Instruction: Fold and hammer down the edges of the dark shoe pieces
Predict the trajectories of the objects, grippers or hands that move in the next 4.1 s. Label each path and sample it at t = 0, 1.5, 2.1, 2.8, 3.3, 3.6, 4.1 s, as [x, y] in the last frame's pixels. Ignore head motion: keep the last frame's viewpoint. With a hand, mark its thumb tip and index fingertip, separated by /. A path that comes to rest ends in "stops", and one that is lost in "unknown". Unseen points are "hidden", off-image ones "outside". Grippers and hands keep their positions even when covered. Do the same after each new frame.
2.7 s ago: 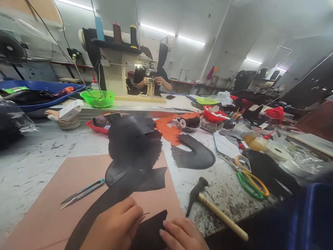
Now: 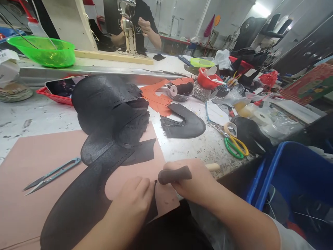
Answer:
wooden-handled hammer: [186, 172] [169, 172] [167, 173] [150, 184] [140, 195] [135, 193] [196, 171]
dark U-shaped shoe piece: [73, 212] [72, 209] [70, 211] [66, 212] [62, 218] [64, 212] outside
thin black reinforcing tape: [23, 242] [17, 244] outside outside outside outside outside
left hand: [142, 194]/[151, 193] [132, 196]/[137, 204] [125, 199]/[128, 211] [111, 210]/[121, 217] [103, 219]/[111, 229] [97, 223]/[106, 232] [94, 226]/[108, 228]
right hand: [172, 174]/[171, 178] [158, 178]/[157, 181] [151, 182]/[150, 187] [141, 191]/[140, 197] [132, 196]/[130, 200] [130, 199]/[126, 204] [181, 168]/[174, 159]

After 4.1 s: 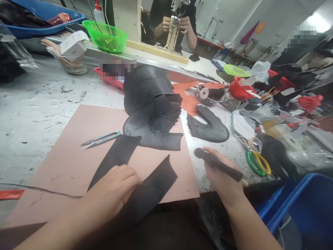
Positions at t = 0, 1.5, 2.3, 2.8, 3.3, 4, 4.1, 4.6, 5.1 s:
wooden-handled hammer: [223, 167] [228, 171] [196, 174] [173, 160] [169, 158] [159, 166] [162, 163] [184, 191] [177, 187]
dark U-shaped shoe piece: [133, 205] [142, 195] [150, 205] [135, 216] [134, 213] [130, 218] [130, 219] [138, 217] [140, 215]
thin black reinforcing tape: [52, 192] hidden [62, 198] [31, 214] [33, 211] [11, 210] [3, 213] [2, 214] outside
left hand: [132, 183]/[141, 189] [127, 182]/[144, 185] [151, 180]/[155, 183] [139, 174]/[141, 178] [132, 178]/[138, 183] [126, 180]/[130, 189] [126, 179]/[126, 190] [147, 172]/[146, 176] [137, 182]/[143, 174]
right hand: [207, 160]/[200, 152] [179, 204]/[174, 177] [188, 175]/[183, 177] [164, 163]/[163, 164] [157, 161]/[156, 162] [152, 170]/[151, 173] [155, 167]/[153, 170] [172, 189]/[167, 193] [170, 187]/[165, 191]

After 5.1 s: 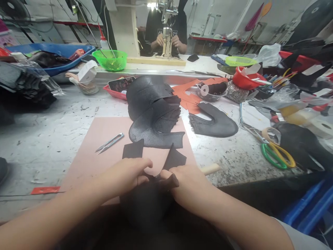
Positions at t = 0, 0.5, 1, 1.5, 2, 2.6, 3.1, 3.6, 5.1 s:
wooden-handled hammer: [176, 179] [180, 164] [174, 159] [171, 163] [169, 165] [171, 168] [184, 169] [182, 171] [150, 181]
dark U-shaped shoe piece: [146, 205] [145, 200] [158, 199] [156, 198] [152, 199] [152, 199] [163, 190] [160, 192] [144, 202]
thin black reinforcing tape: [39, 194] [58, 190] [71, 196] [70, 192] [61, 194] [28, 195] [85, 183] [77, 185] [43, 188]
left hand: [143, 177]/[148, 170] [141, 175]/[149, 182] [148, 176]/[148, 184] [144, 179]/[150, 185] [139, 180]/[147, 188] [134, 182]/[141, 191] [153, 179]/[156, 186] [143, 182]/[151, 188] [116, 189]/[123, 197]
right hand: [171, 181]/[168, 185] [168, 170]/[164, 172] [169, 161]/[166, 164] [164, 164]/[163, 167] [161, 171]/[158, 174] [167, 170]/[164, 174] [175, 166]/[173, 170] [169, 170]/[167, 175] [141, 184]/[140, 188]

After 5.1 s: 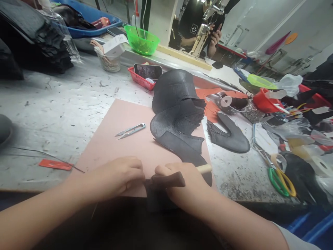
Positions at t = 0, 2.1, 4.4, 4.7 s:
wooden-handled hammer: [176, 178] [241, 171] stops
blue-handled thread snips: [131, 131] [126, 134] [205, 146] [205, 145]
dark U-shaped shoe piece: [164, 198] [174, 195] [172, 92] [172, 92]
dark U-shaped shoe piece: [165, 123] [165, 123] hidden [153, 151]
thin black reinforcing tape: [60, 160] [30, 175] hidden hidden
left hand: [134, 178]/[142, 188] [125, 180]/[128, 186] unknown
right hand: [163, 179]/[162, 184] [128, 134]/[125, 136] [202, 146]/[201, 140] [202, 151]/[201, 143]

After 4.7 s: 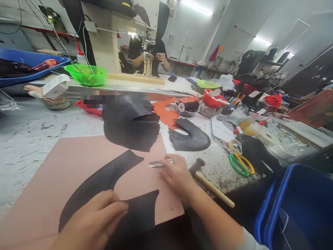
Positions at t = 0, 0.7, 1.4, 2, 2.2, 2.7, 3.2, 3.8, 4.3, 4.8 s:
wooden-handled hammer: [207, 183] [207, 183] [207, 183] [211, 183] [193, 184] [184, 180] [176, 181] [176, 182] [165, 187] [153, 190]
dark U-shaped shoe piece: [86, 200] [98, 199] [94, 193] [98, 197] [102, 195] [103, 193] [103, 192] [98, 194] [92, 193] [88, 192]
thin black reinforcing tape: hidden [53, 226] [39, 230] [55, 230] [58, 226] [62, 228] [59, 228] [47, 234] [27, 244] outside
left hand: [119, 209]/[123, 211] [151, 189]/[147, 201] [135, 199]/[140, 205] [153, 187]/[157, 191] [153, 189]/[159, 194] [151, 192]/[157, 198] [144, 196]/[151, 203] [137, 199]/[144, 208] [126, 204]/[133, 215] [114, 209]/[123, 220]
right hand: [161, 169]/[158, 161] [171, 209]/[162, 209] [157, 207]/[146, 194] [202, 176]/[197, 165] [183, 183]/[178, 186] [173, 184]/[171, 186] [167, 187]/[168, 190] [161, 184]/[162, 192] [155, 192]/[153, 197] [147, 198]/[142, 203]

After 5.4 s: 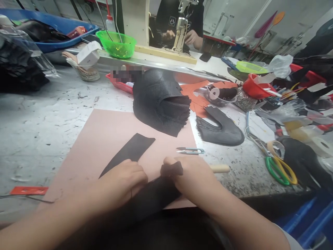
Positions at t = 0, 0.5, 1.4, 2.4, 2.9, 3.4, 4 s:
wooden-handled hammer: [181, 169] [168, 172] [172, 161] [158, 173] [174, 163] [168, 175] [158, 178]
dark U-shaped shoe piece: [133, 208] [136, 209] [140, 211] [142, 209] [155, 189] [152, 196] [145, 201]
thin black reinforcing tape: [36, 199] [30, 203] [13, 203] [10, 203] [54, 199] [52, 195] [28, 200]
left hand: [142, 179]/[143, 189] [132, 183]/[141, 192] [132, 179]/[140, 184] [125, 184]/[130, 192] [142, 181]/[145, 189] [137, 182]/[142, 191] [114, 195]/[127, 198]
right hand: [173, 169]/[169, 174] [163, 176]/[160, 181] [165, 165]/[160, 168] [153, 175]/[150, 181] [169, 166]/[167, 169] [163, 172]/[159, 176] [156, 182]/[151, 184]

